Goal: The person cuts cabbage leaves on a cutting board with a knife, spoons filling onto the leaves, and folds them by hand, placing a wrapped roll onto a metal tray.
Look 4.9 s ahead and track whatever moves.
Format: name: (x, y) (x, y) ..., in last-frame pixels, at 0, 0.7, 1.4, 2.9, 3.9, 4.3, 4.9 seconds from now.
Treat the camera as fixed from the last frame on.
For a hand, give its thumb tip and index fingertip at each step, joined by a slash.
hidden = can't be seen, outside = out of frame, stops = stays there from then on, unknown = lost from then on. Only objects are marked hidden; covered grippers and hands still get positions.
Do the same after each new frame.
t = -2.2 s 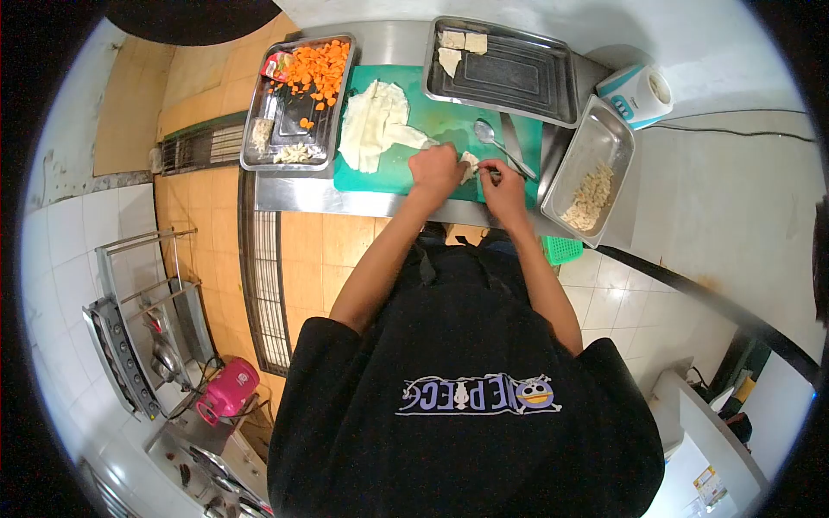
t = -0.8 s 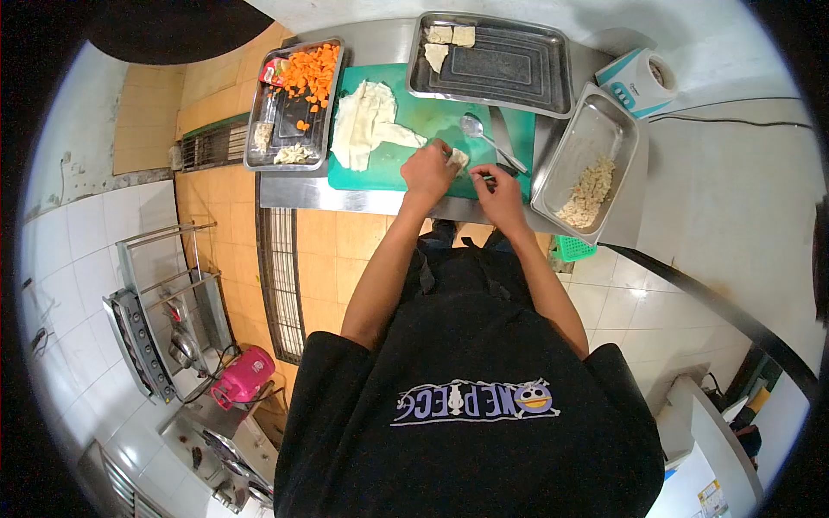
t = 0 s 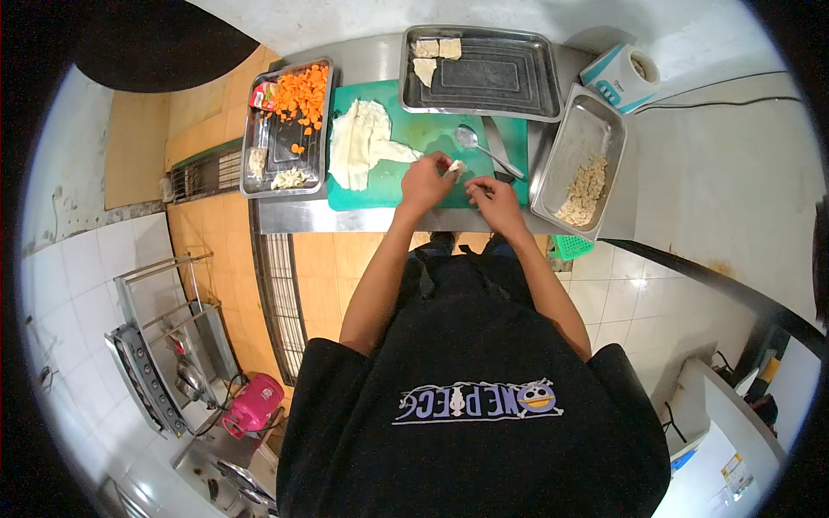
folded cabbage roll: (455, 168) (442, 155) (454, 173) (447, 121) (445, 133) (448, 131) (444, 87)
left hand: (456, 169)/(446, 166) (445, 157)/(437, 152) (439, 187)/(443, 171) (438, 129)/(420, 123) (445, 138)/(448, 121) (447, 137)/(454, 123) (426, 73)/(444, 76)
right hand: (470, 186)/(467, 184) (465, 162)/(464, 161) (476, 155)/(444, 158) (468, 107)/(441, 112) (469, 124)/(472, 114) (457, 134)/(455, 118) (447, 91)/(444, 86)

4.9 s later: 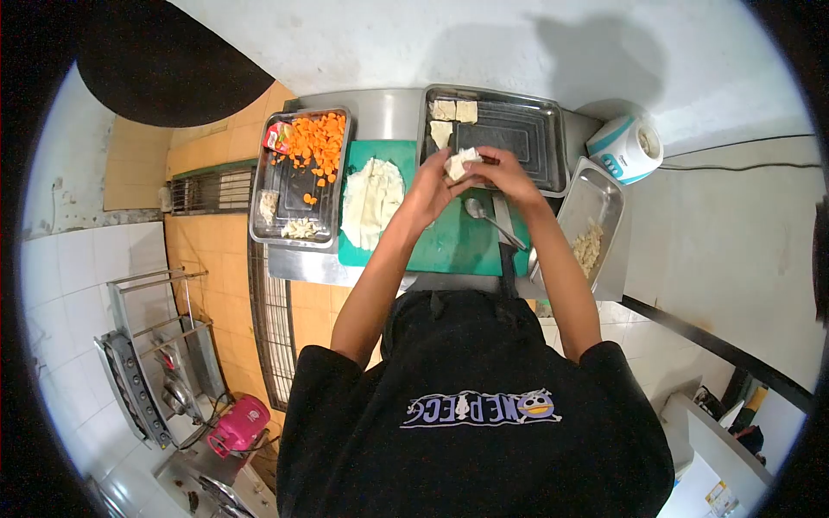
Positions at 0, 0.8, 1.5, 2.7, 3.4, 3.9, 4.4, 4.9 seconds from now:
folded cabbage roll: (462, 163) (459, 139) stops
cut cabbage leaf piece: (401, 215) (401, 215) (401, 215) (406, 218) (419, 218) (434, 241) (440, 242) (443, 232)
left hand: (447, 149)/(462, 150) (443, 131)/(453, 132) (440, 131)/(457, 135) (383, 229)/(389, 230) (380, 235)/(390, 235) (432, 233)/(436, 222) (431, 249)/(430, 219) (433, 249)/(432, 216)
right hand: (464, 167)/(461, 158) (460, 133)/(459, 128) (462, 130)/(463, 123) (430, 244)/(430, 236) (421, 228)/(426, 218) (443, 252)/(447, 237) (454, 242)/(450, 224) (458, 234)/(454, 215)

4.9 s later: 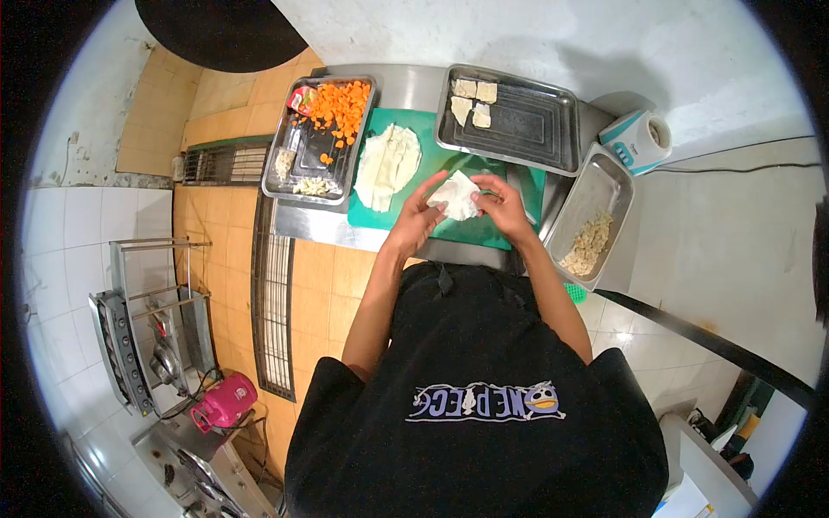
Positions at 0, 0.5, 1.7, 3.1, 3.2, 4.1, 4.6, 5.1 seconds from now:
metal spoon: (504, 193) (504, 193) (504, 190) (604, 264) (604, 266) (586, 269) (588, 245) (600, 246)
left hand: (445, 208)/(447, 176) (432, 201)/(438, 201) (475, 246)/(465, 241) (556, 274)/(543, 238) (557, 275)/(542, 242) (556, 275)/(541, 246) (557, 275)/(542, 246) (549, 274)/(539, 241)
right hand: (471, 197)/(469, 179) (488, 205)/(488, 193) (517, 197)/(512, 192) (607, 268)/(607, 265) (607, 271)/(607, 266) (588, 269)/(589, 270) (598, 239)/(590, 243) (614, 243)/(606, 245)

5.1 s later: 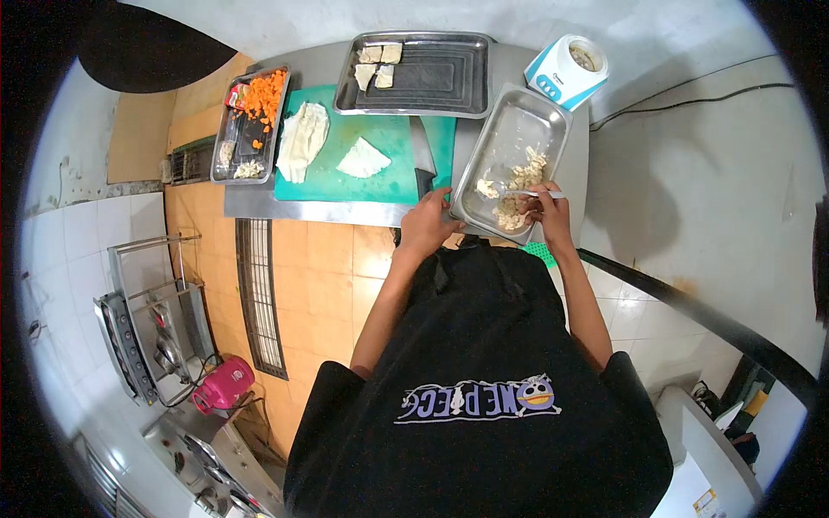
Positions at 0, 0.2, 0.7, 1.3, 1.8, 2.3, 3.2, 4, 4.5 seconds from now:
metal spoon: (521, 192) (517, 191) (508, 202) (518, 209) (502, 211) (493, 214) (494, 218) (523, 174) (512, 217)
left hand: (460, 226)/(447, 192) (445, 218)/(435, 183) (451, 222)/(450, 190) stops
right hand: (538, 186)/(530, 190) (538, 183)/(528, 188) (521, 212)/(517, 205) (524, 212)/(523, 212) (504, 219)/(506, 215) (495, 215)/(498, 216) (497, 225)/(498, 222) (527, 183)/(524, 178) (515, 220)/(510, 218)

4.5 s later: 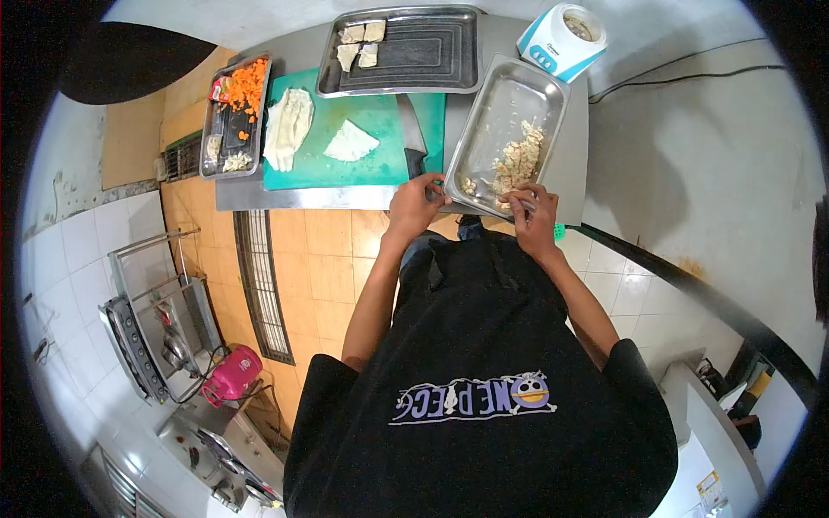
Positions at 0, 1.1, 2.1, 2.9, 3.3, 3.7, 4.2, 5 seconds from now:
metal spoon: (508, 196) (528, 182) (507, 194) (498, 187) (515, 192) (508, 192) (497, 186) (377, 155)
left hand: (449, 200)/(443, 179) (446, 197)/(443, 181) (443, 194)/(440, 179) (444, 193)/(441, 177) (443, 194)/(440, 180) (442, 192)/(440, 178) (443, 194)/(440, 179) (332, 161)/(332, 152)
right hand: (511, 199)/(507, 197) (560, 181)/(541, 182) (512, 202)/(508, 200) (516, 184)/(506, 185) (538, 191)/(526, 193) (534, 186)/(522, 191) (517, 181)/(505, 183) (393, 166)/(385, 157)

